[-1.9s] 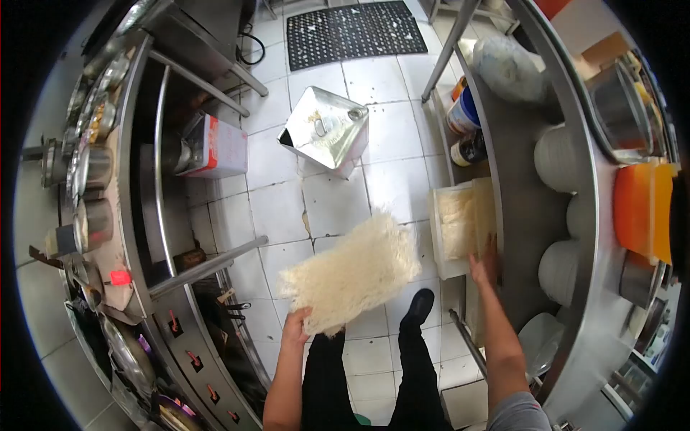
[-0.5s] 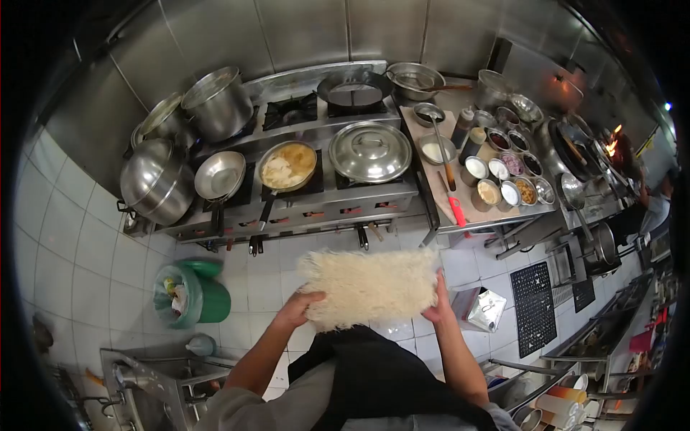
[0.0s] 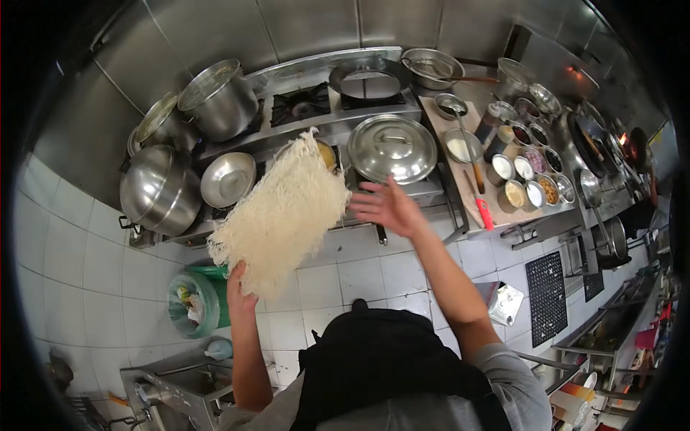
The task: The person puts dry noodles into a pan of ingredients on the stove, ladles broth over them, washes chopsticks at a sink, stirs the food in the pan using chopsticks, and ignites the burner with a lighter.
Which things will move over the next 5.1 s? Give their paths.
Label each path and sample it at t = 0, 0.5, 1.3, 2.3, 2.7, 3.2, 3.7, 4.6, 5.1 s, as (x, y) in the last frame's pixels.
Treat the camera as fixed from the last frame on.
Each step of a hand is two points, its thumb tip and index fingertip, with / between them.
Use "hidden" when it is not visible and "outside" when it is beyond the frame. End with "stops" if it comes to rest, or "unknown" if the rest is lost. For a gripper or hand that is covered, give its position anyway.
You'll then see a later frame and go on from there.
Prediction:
sheet of dry white noodles: (282, 213) (282, 160) (290, 169) (272, 175) (271, 174) (270, 172) (276, 170) stops
steel ladle with wooden handle: (466, 143) (463, 132) (470, 130) (331, 171) (330, 172) (339, 159) (325, 163) (308, 160) (311, 154)
left hand: (242, 264)/(247, 250) (255, 185)/(259, 181) (270, 178)/(268, 180) (263, 182)/(262, 183) (261, 183)/(260, 182) (257, 181)/(257, 179) (275, 175)/(275, 175) (284, 176)/(279, 177) (284, 177)/(278, 179)
right hand: (392, 175)/(361, 188) (474, 158)/(481, 151) (476, 155)/(480, 146) (333, 177)/(335, 178) (330, 176)/(329, 182) (342, 162)/(345, 165) (329, 163)/(329, 168) (307, 167)/(315, 164) (307, 155)/(316, 158)

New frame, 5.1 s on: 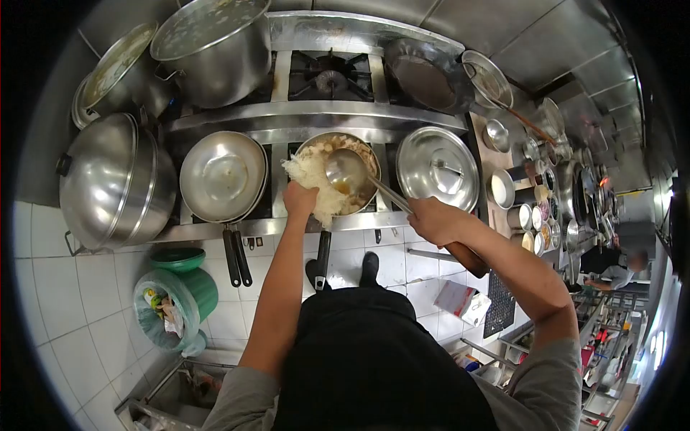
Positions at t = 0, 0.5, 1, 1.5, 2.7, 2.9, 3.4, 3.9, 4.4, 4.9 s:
sheet of dry white noodles: (315, 181) (320, 185) (317, 176) (343, 173) (347, 186) stops
steel ladle with wooden handle: (392, 197) (391, 198) (391, 209) (429, 173) (400, 187) (404, 188) (390, 213) (396, 218) (389, 218) (381, 200)
left hand: (316, 189)/(303, 188) (316, 185)/(307, 182) (319, 182)/(312, 179) (336, 172)/(331, 164) (333, 247)/(322, 249) (330, 247)/(325, 253) stops
right hand: (415, 222)/(420, 224) (410, 213)/(412, 217) (409, 230)/(414, 233) (447, 189)/(448, 195) (438, 213)/(421, 188) (439, 220)/(428, 193) (426, 255)/(415, 223) (427, 263)/(420, 228) (414, 259)/(409, 226) (404, 235)/(399, 205)

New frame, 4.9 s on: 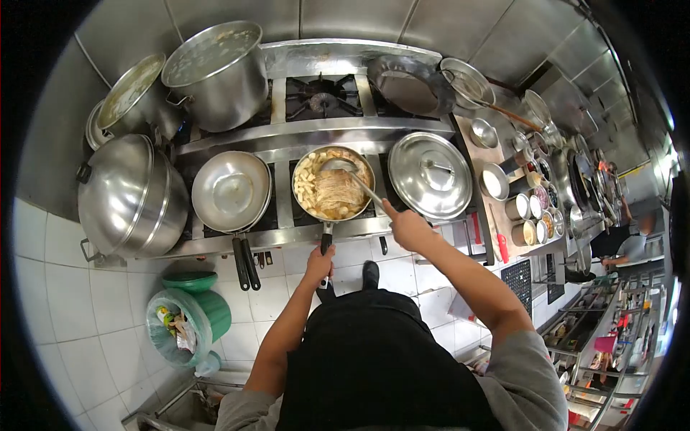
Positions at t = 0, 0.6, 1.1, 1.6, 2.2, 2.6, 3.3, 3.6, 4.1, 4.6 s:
steel ladle with wooden handle: (373, 196) (384, 192) (384, 196) (378, 208) (370, 209) (367, 192) (381, 221) (386, 225) (430, 221) (525, 178)
left hand: (334, 246)/(332, 254) (334, 246)/(331, 254) (320, 250)/(321, 257) (312, 253)/(317, 262) (317, 252)/(321, 259) (308, 254)/(313, 263) (294, 259)/(300, 268) (293, 265)/(298, 273) (338, 244)/(339, 242) (469, 275)/(466, 273)
right hand: (398, 226)/(390, 199) (405, 227)/(401, 199) (409, 236)/(404, 207) (409, 249)/(398, 218) (399, 242)/(388, 214) (397, 225)/(384, 196) (409, 254)/(399, 228) (412, 258)/(402, 231) (446, 246)/(432, 232) (526, 201)/(523, 189)

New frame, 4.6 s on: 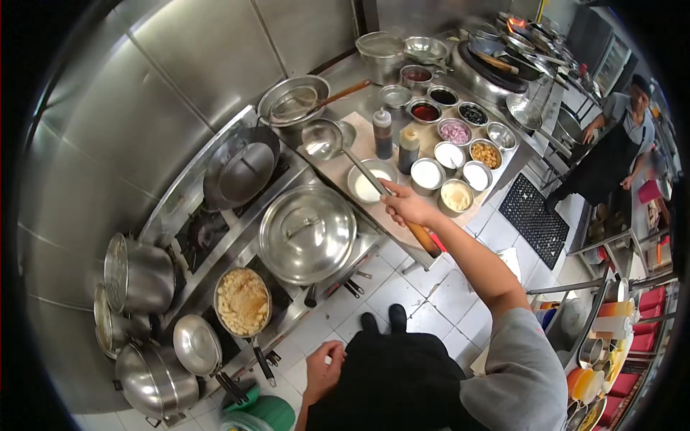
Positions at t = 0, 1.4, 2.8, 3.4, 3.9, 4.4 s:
left hand: (340, 348)/(341, 345) (487, 359)/(483, 358) (488, 365)/(489, 360) (496, 363)/(495, 357) (509, 340)/(507, 337) (504, 342)/(502, 339)
right hand: (384, 199)/(378, 183) (494, 374)/(508, 373) (494, 376)/(507, 373) stops

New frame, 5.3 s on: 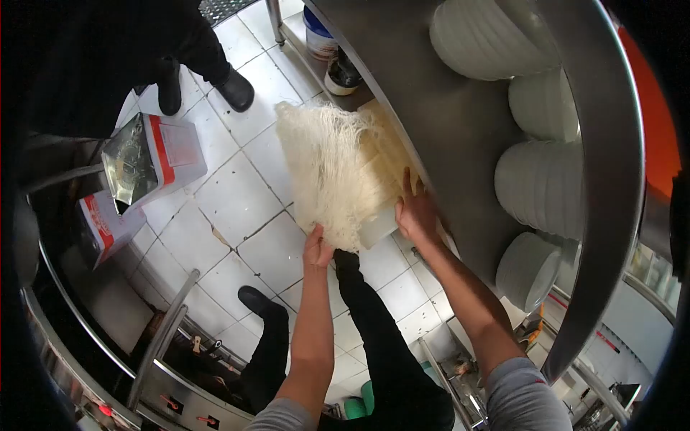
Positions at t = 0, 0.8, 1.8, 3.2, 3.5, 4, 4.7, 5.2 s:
sheet of dry white noodles: (329, 172) (266, 346) outside outside outside outside outside outside
left hand: (318, 223)/(324, 209) (259, 395)/(255, 374) outside outside outside outside outside outside
right hand: (401, 199)/(410, 170) (390, 219)/(395, 202) outside outside outside outside outside outside

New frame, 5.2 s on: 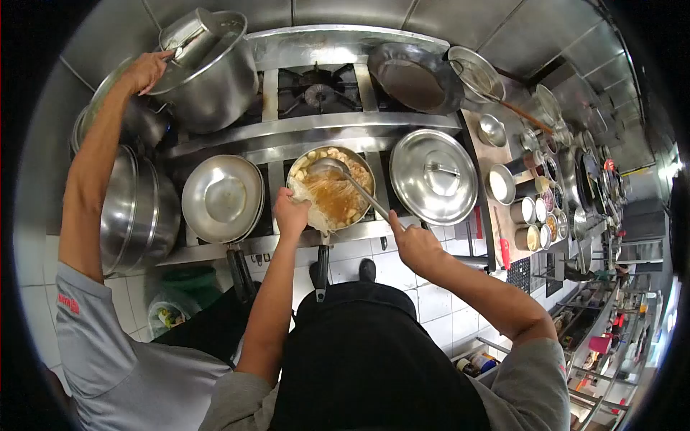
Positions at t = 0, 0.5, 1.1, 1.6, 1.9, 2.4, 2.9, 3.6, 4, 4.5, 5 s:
sheet of dry white noodles: (318, 204) (332, 187) (341, 200) (341, 200) (341, 200) (341, 200) (341, 200) (341, 200) (341, 200) hidden hidden
steel ladle with wooden handle: (374, 204) (411, 180) (402, 203) (386, 205) (401, 211) (402, 232) (402, 228) (386, 216) (413, 221) (428, 216) (433, 211)
left hand: (306, 202)/(292, 196) (352, 181)/(335, 176) (334, 249)/(323, 243) (329, 260)/(324, 266) (325, 262)/(322, 268) (319, 263)/(320, 271) (305, 279)/(311, 284) (315, 299)/(316, 304) (324, 300)/(323, 305) (342, 303)/(341, 311) (361, 299)/(358, 308)
right hand: (408, 240)/(400, 213) (440, 217)/(435, 193) (435, 234)/(421, 210) (423, 231)/(404, 208) (445, 241)/(427, 214) (437, 262)/(423, 235) (441, 260)/(426, 230) (419, 242)/(403, 219) (453, 250)/(435, 223) (466, 237)/(446, 216) (464, 228)/(444, 211)

